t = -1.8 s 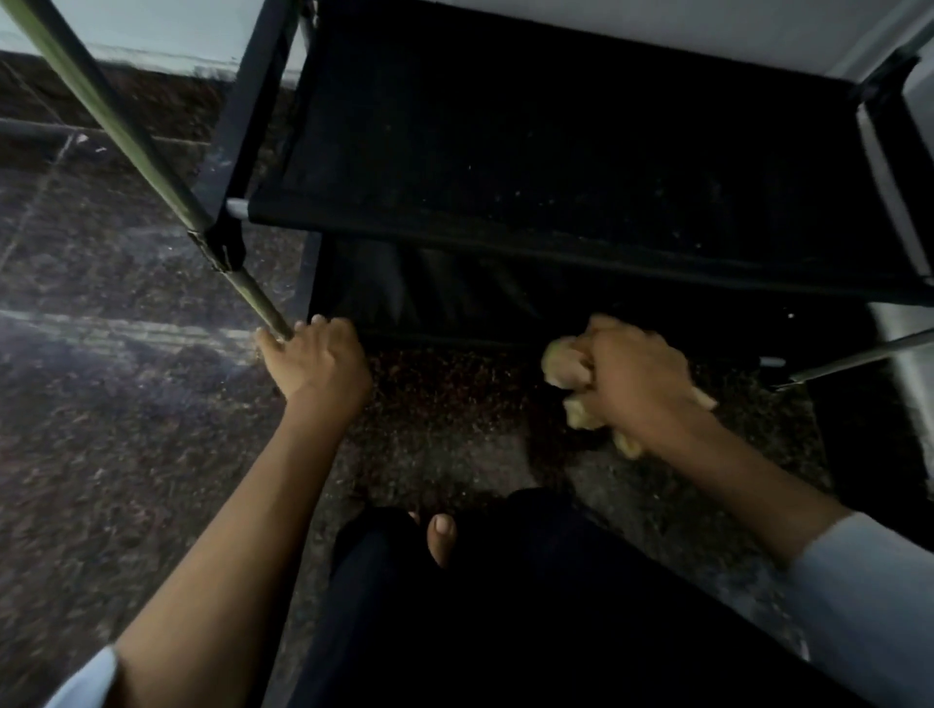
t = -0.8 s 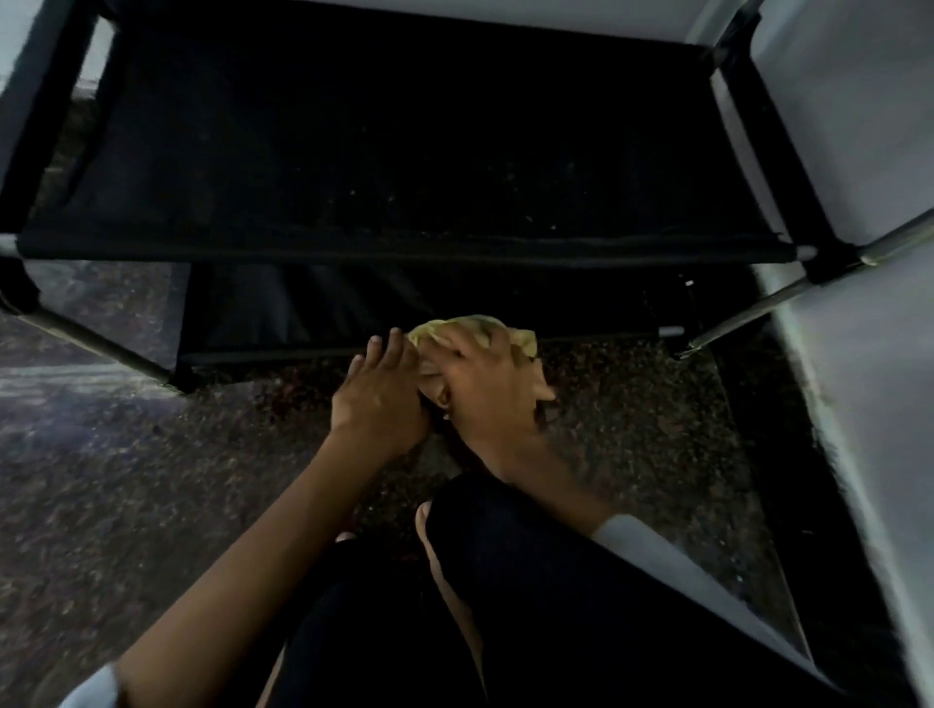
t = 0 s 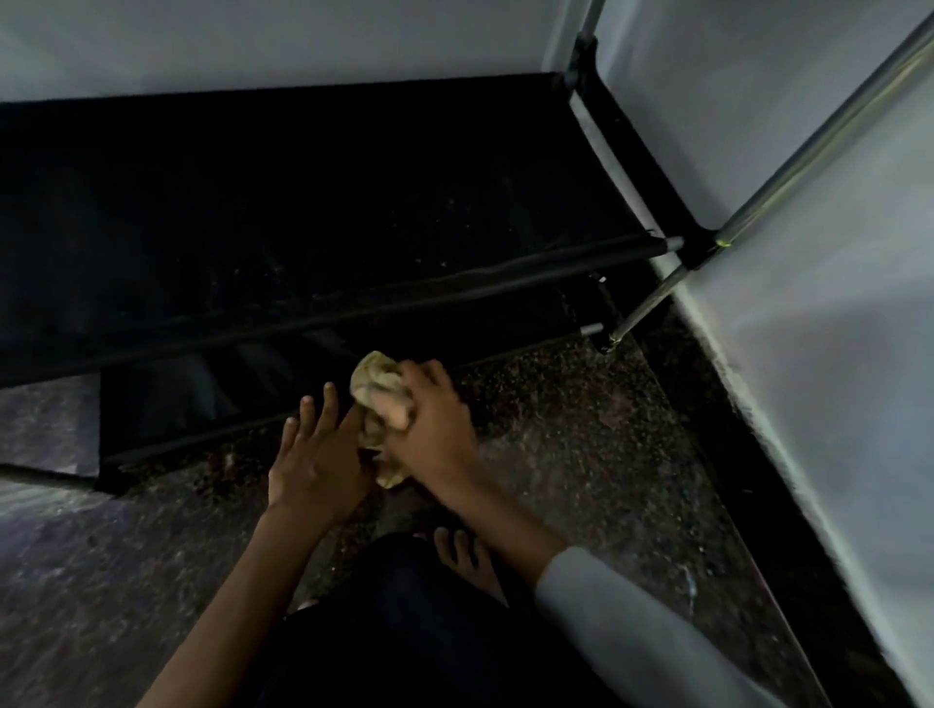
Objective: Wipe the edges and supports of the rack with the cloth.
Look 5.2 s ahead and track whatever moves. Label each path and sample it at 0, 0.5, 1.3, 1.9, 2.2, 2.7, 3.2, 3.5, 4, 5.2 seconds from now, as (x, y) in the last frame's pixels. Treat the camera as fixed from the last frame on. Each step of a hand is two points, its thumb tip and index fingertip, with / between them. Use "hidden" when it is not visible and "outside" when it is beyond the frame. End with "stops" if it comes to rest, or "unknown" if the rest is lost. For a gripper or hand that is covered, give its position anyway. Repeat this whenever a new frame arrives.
yellow cleaning cloth: (381, 404) (560, 346) (464, 380) (347, 454) hidden hidden hidden hidden hidden hidden
left hand: (380, 445)/(361, 378) (380, 440)/(360, 368) (379, 449)/(359, 374) (304, 454)/(286, 321) unknown
right hand: (375, 426)/(388, 371) (555, 363)/(574, 329) (459, 403)/(464, 356) (290, 453)/(315, 355) unknown

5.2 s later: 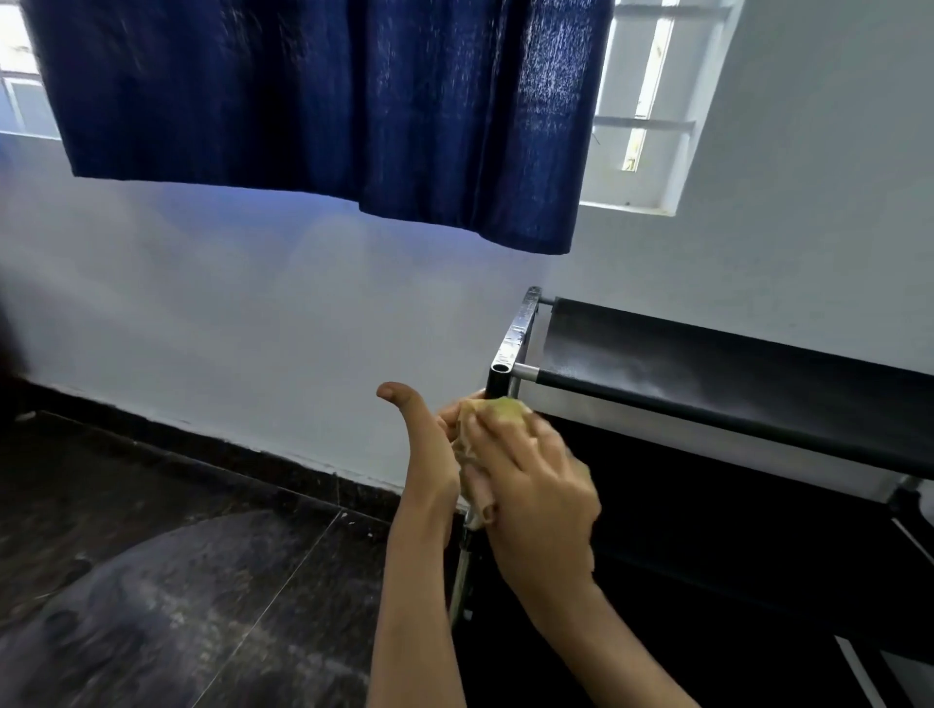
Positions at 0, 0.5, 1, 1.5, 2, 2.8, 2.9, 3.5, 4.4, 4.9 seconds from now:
yellow cleaning cloth: (480, 455) (479, 454) (484, 466) (486, 459) (498, 520) (489, 525) (479, 539) (500, 503) (498, 518) (462, 547)
left hand: (393, 385)/(502, 403) (400, 381)/(517, 416) (396, 390)/(501, 410) (397, 407)/(516, 445) (414, 436)/(493, 494) (396, 449)/(486, 507) (393, 450)/(484, 503) (390, 453)/(484, 507) (396, 460)/(483, 512) (401, 497)/(463, 545)
right hand: (474, 467)/(477, 420) (458, 461)/(466, 413) (469, 488)/(470, 438) (473, 475)/(479, 432) (492, 529)/(504, 478) (503, 506)/(488, 475) (489, 528)/(483, 487) (477, 527)/(513, 452) (482, 542)/(498, 488) (449, 557)/(457, 520)

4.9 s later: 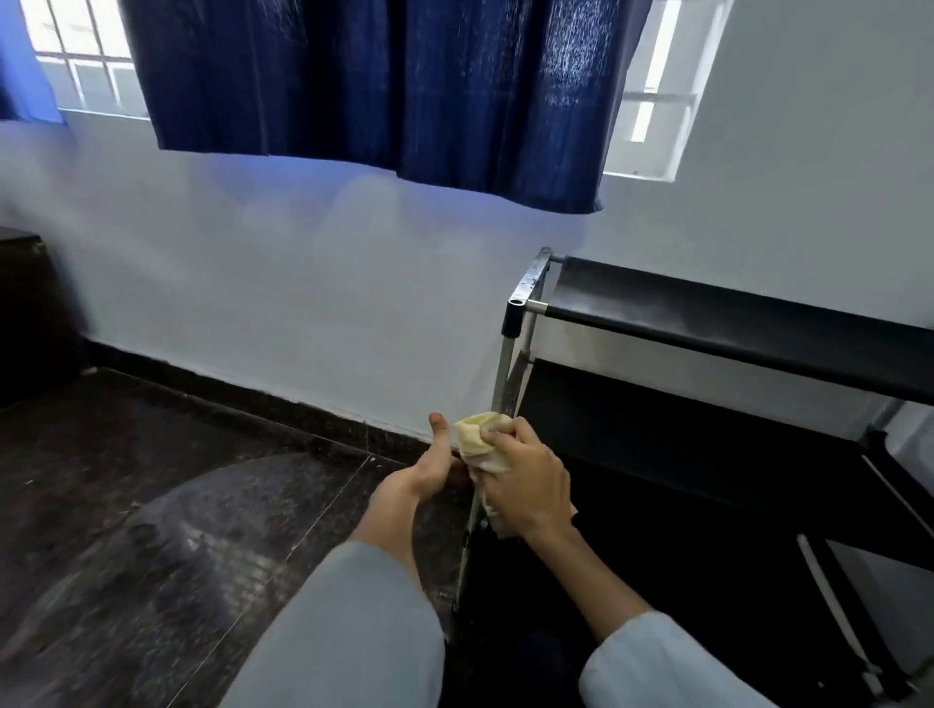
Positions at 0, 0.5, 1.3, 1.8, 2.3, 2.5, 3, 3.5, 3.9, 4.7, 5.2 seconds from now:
yellow cleaning cloth: (483, 450) (519, 510) (492, 470) (468, 560) (479, 533) (476, 571) (477, 579) (468, 548) (507, 595) (471, 591) (491, 601)
left hand: (434, 411)/(483, 456) (448, 377)/(477, 431) (419, 393)/(496, 448) (412, 405)/(488, 456) (397, 462)/(469, 499) (392, 475)/(463, 508) (406, 483)/(476, 514) (408, 485)/(475, 513) (387, 511)/(454, 524) (405, 508)/(470, 534) (405, 506)/(470, 533)
right hand: (473, 456)/(480, 430) (509, 532)/(517, 484) (485, 475)/(496, 442) (470, 592)/(460, 548) (477, 555)/(472, 521) (477, 606)/(467, 560) (477, 617)/(466, 575) (465, 570)/(455, 541) (502, 632)/(496, 586) (470, 613)/(459, 580) (483, 626)/(477, 605)

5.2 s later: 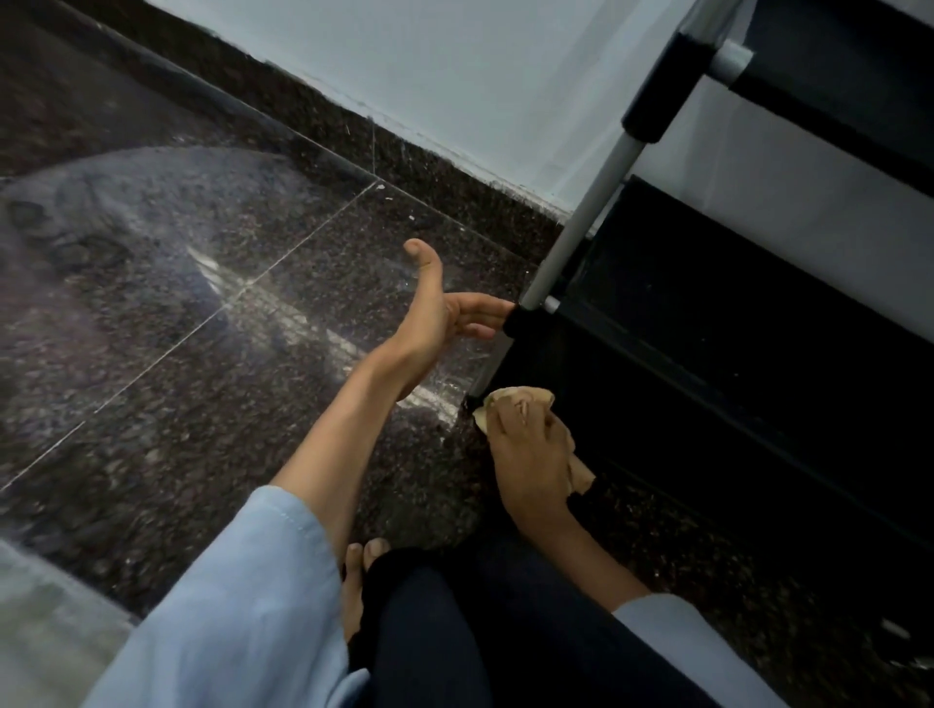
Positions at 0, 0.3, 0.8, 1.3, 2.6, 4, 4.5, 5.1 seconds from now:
yellow cleaning cloth: (522, 413) (476, 407) (554, 447) (532, 420) (534, 230) (524, 424) (695, 377) hidden
left hand: (412, 247)/(519, 319) (410, 276)/(508, 336) (504, 320)/(504, 349) (500, 319)/(513, 362) (406, 205)/(541, 279) (398, 342)/(459, 378) (517, 149)/(613, 276) unknown
right hand: (504, 440)/(501, 413) (479, 441)/(465, 410) (510, 438)/(512, 424) (507, 429)/(508, 411) (527, 245)/(533, 176) (515, 449)/(519, 426) (653, 416)/(674, 360) unknown

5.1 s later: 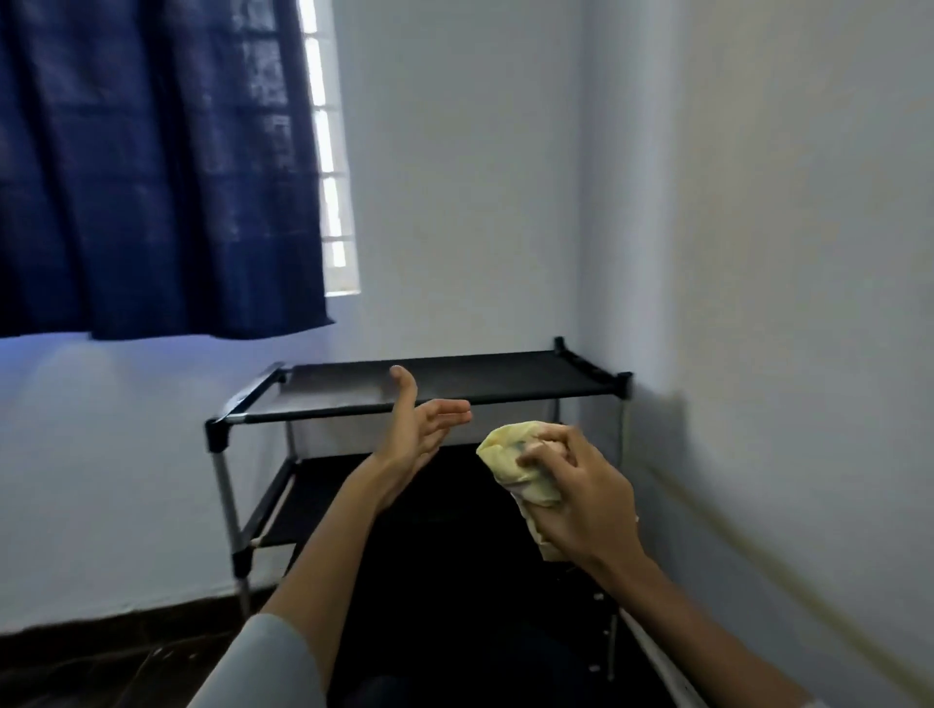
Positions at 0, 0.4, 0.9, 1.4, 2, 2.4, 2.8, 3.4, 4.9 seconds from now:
yellow cleaning cloth: (521, 467) (660, 439) (654, 426) (627, 445) (620, 438) (631, 369) (616, 497) (619, 468) (619, 510)
left hand: (399, 371)/(474, 411) (565, 337)/(621, 386) (596, 332)/(631, 356) (602, 345)/(643, 362) (606, 345)/(639, 362) (609, 342)/(635, 356) (605, 346)/(631, 356) (618, 385)/(629, 409) (622, 460)/(630, 490)
right hand: (513, 492)/(523, 466) (647, 448)/(664, 422) (658, 433)/(662, 395) (608, 467)/(612, 434) (596, 453)/(613, 424) (618, 371)/(642, 353) (605, 504)/(616, 475) (601, 471)/(625, 450) (624, 503)/(628, 492)

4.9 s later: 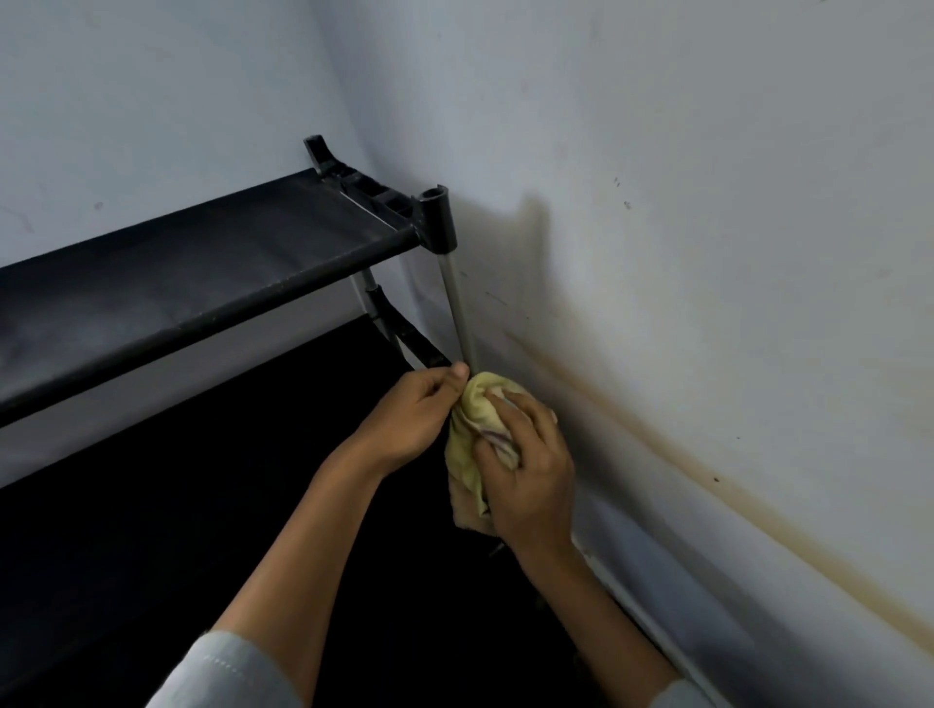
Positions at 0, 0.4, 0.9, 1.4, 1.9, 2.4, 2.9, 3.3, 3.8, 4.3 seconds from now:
yellow cleaning cloth: (480, 438) (497, 449) (490, 446) (485, 461) (495, 473) (540, 582) (498, 546) (494, 533) (496, 528) (545, 655)
left hand: (467, 360)/(489, 398) (459, 353)/(490, 380) (452, 346)/(498, 385) (444, 348)/(474, 379) (442, 383)/(472, 377) (465, 443)/(472, 455) (498, 446)/(502, 462) (501, 463)/(509, 485) stops
right hand: (484, 430)/(488, 398) (509, 418)/(513, 396) (495, 427)/(487, 370) (484, 456)/(490, 423) (500, 481)/(502, 441) (541, 570)/(540, 541) (498, 549)/(499, 520) (493, 540)/(499, 510) (496, 505)/(498, 484) (546, 626)/(548, 596)

